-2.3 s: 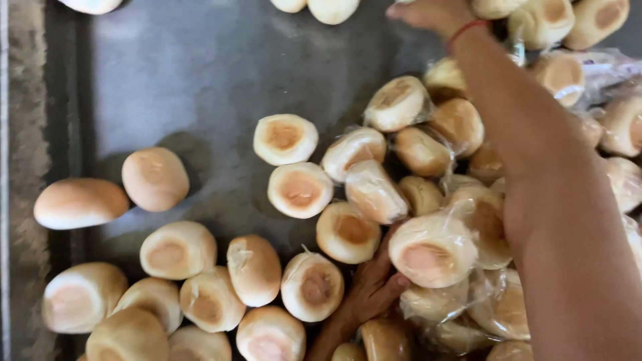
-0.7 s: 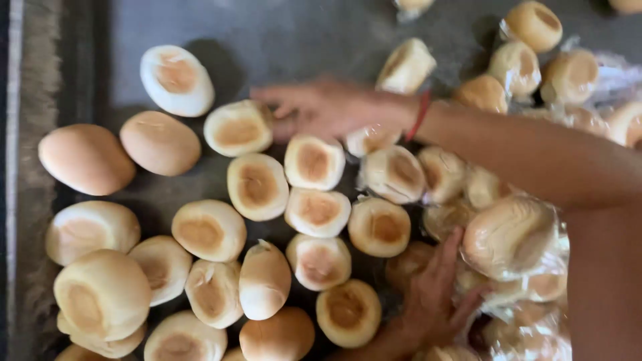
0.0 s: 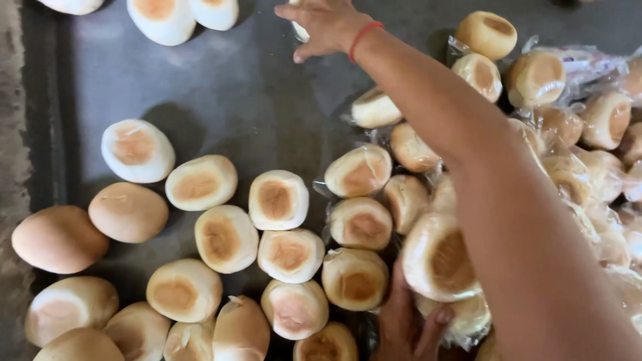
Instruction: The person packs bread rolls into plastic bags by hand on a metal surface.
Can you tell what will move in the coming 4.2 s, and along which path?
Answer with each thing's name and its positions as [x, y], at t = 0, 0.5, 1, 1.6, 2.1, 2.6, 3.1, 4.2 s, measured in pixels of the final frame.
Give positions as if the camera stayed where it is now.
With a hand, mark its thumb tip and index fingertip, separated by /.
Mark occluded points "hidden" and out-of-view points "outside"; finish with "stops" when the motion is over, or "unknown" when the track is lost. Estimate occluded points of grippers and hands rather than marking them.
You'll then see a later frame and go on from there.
golden bread roll: [487, 35] [487, 35] [420, 14] [225, 210] stops
plastic-wrapped bread roll: [536, 79] [490, 65] [526, 94] stops

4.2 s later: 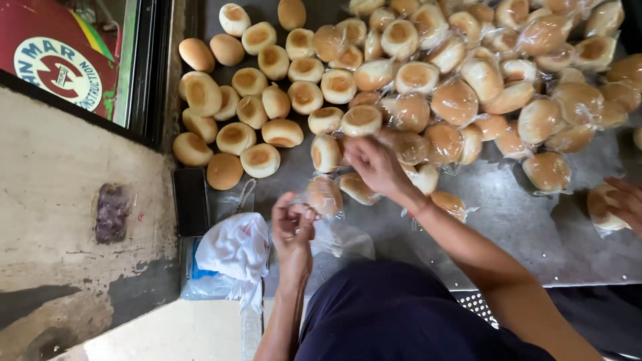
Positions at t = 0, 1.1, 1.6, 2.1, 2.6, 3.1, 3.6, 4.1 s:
clear plastic bag: [323, 216] [314, 178] [326, 220] [355, 228] [368, 234] [390, 232] [384, 225] [374, 204]
golden-topped bread roll: [325, 120] [383, 214] [406, 232] [384, 229] [408, 218] [427, 204] [389, 227] [371, 208]
left hand: [313, 212]/[302, 197] [340, 204]/[341, 170] [323, 239]/[330, 208] [362, 241]/[364, 202] [378, 241]/[379, 198] [385, 245]/[388, 199] [368, 238]/[370, 197] [370, 225]/[368, 185]
right hand: [347, 155]/[350, 148] [385, 234]/[385, 185] [401, 247]/[399, 214] [381, 243]/[384, 212] [411, 226]/[419, 191] [439, 224]/[452, 188] [390, 245]/[382, 204] [385, 210]/[382, 187]

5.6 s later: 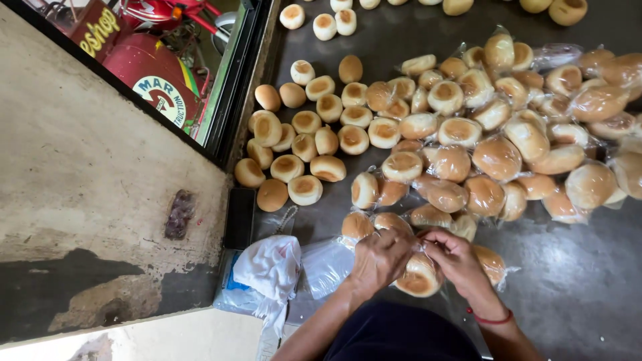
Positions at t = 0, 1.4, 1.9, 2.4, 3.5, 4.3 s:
clear plastic bag: hidden [425, 216] [437, 232] [441, 249] [435, 237] [387, 231]
left hand: [414, 252]/[418, 240] [418, 202]/[429, 174] [408, 218]/[412, 212] [410, 239]/[412, 240] [407, 253]/[408, 254] [381, 255]/[381, 254]
right hand: [425, 248]/[422, 244] [430, 214]/[428, 211] [463, 218]/[461, 214] [478, 234]/[481, 229] [461, 244]/[464, 238] [418, 228]/[424, 223]

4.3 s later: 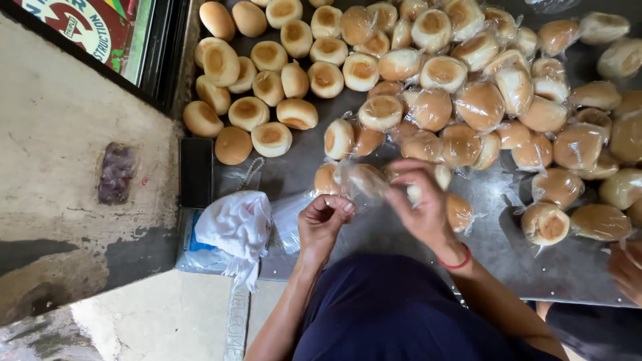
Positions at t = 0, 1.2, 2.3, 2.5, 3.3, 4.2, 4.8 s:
clear plastic bag: [359, 183] [283, 161] [328, 172] [336, 169] [359, 174] [364, 156] [371, 222]
golden-topped bread roll: [361, 71] [365, 67] [368, 175] [374, 181] [361, 176] [364, 152] [371, 222]
left hand: [352, 208]/[351, 207] [301, 178]/[285, 155] [344, 198]/[333, 152] [355, 199]/[352, 150] [354, 200]/[360, 158] [347, 176]/[350, 184] [365, 202]/[371, 183]
right hand: [393, 182]/[400, 177] [378, 59]/[366, 55] [357, 200]/[378, 150] [361, 206]/[383, 153] [365, 191]/[370, 170] [369, 202]/[369, 198] [376, 185]/[374, 186]

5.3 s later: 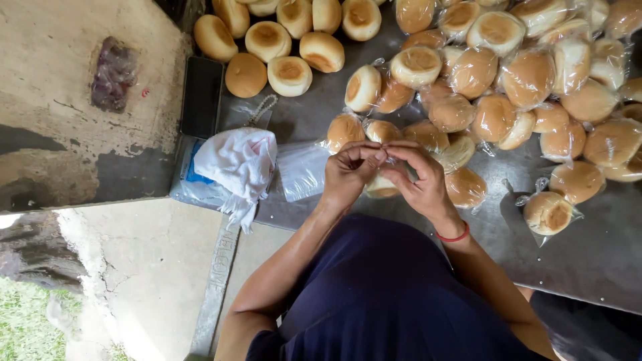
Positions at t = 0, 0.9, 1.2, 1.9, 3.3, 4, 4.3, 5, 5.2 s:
clear plastic bag: [382, 178] [374, 190] [376, 193] [427, 150] hidden hidden hidden hidden hidden
golden-topped bread roll: [382, 183] [374, 190] [376, 194] [422, 150] hidden hidden hidden hidden hidden
clear plastic bag: hidden hidden hidden hidden [371, 141] [397, 151] [421, 166] [382, 142] [357, 156]
left hand: [377, 154]/[382, 154] [376, 169]/[380, 167] [383, 171]/[383, 164] [330, 136]/[325, 118] [353, 128]/[358, 123] [299, 117]/[352, 110] [403, 210]/[401, 130] [391, 148]/[389, 130] [347, 131]/[362, 127]
right hand: [385, 173]/[388, 152] [385, 170]/[386, 165] [392, 165]/[390, 163] [478, 145]/[477, 145] [409, 144]/[419, 113] [442, 158]/[453, 124] [436, 157]/[450, 123] [401, 128]/[403, 128] [338, 186]/[352, 182]

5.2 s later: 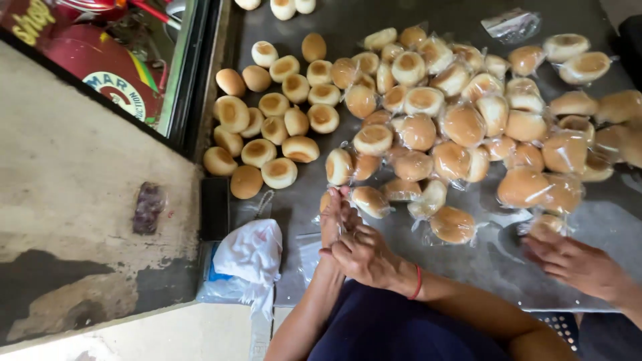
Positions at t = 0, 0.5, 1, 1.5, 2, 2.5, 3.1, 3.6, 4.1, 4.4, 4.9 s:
clear plastic bag: [341, 216] [360, 226] [361, 215] [374, 215] [383, 213] [334, 201] [263, 228] [317, 192] [340, 210] [332, 209] [365, 237]
oblong bread roll with toasted spot: [300, 149] [300, 149] [300, 149] [300, 149] [300, 149] [300, 149] [288, 140] [344, 186] [347, 214] [333, 209] [371, 242]
left hand: [330, 198]/[342, 192] [341, 195]/[357, 192] [355, 190]/[352, 188] [356, 195]/[358, 196] [360, 200]/[360, 200] [330, 226]/[330, 223] [276, 237]/[263, 223] [335, 207]/[325, 183] [337, 226]/[328, 192] [354, 247]/[367, 201] [333, 219]/[335, 217]
right hand: [329, 245]/[340, 238] [356, 192]/[358, 197] [374, 187]/[369, 194] [373, 186]/[374, 194] [379, 180]/[386, 183] [354, 193]/[356, 189] [290, 149]/[294, 123] [345, 195]/[347, 167] [352, 238]/[339, 192] [356, 222]/[344, 198] [368, 207]/[377, 207]

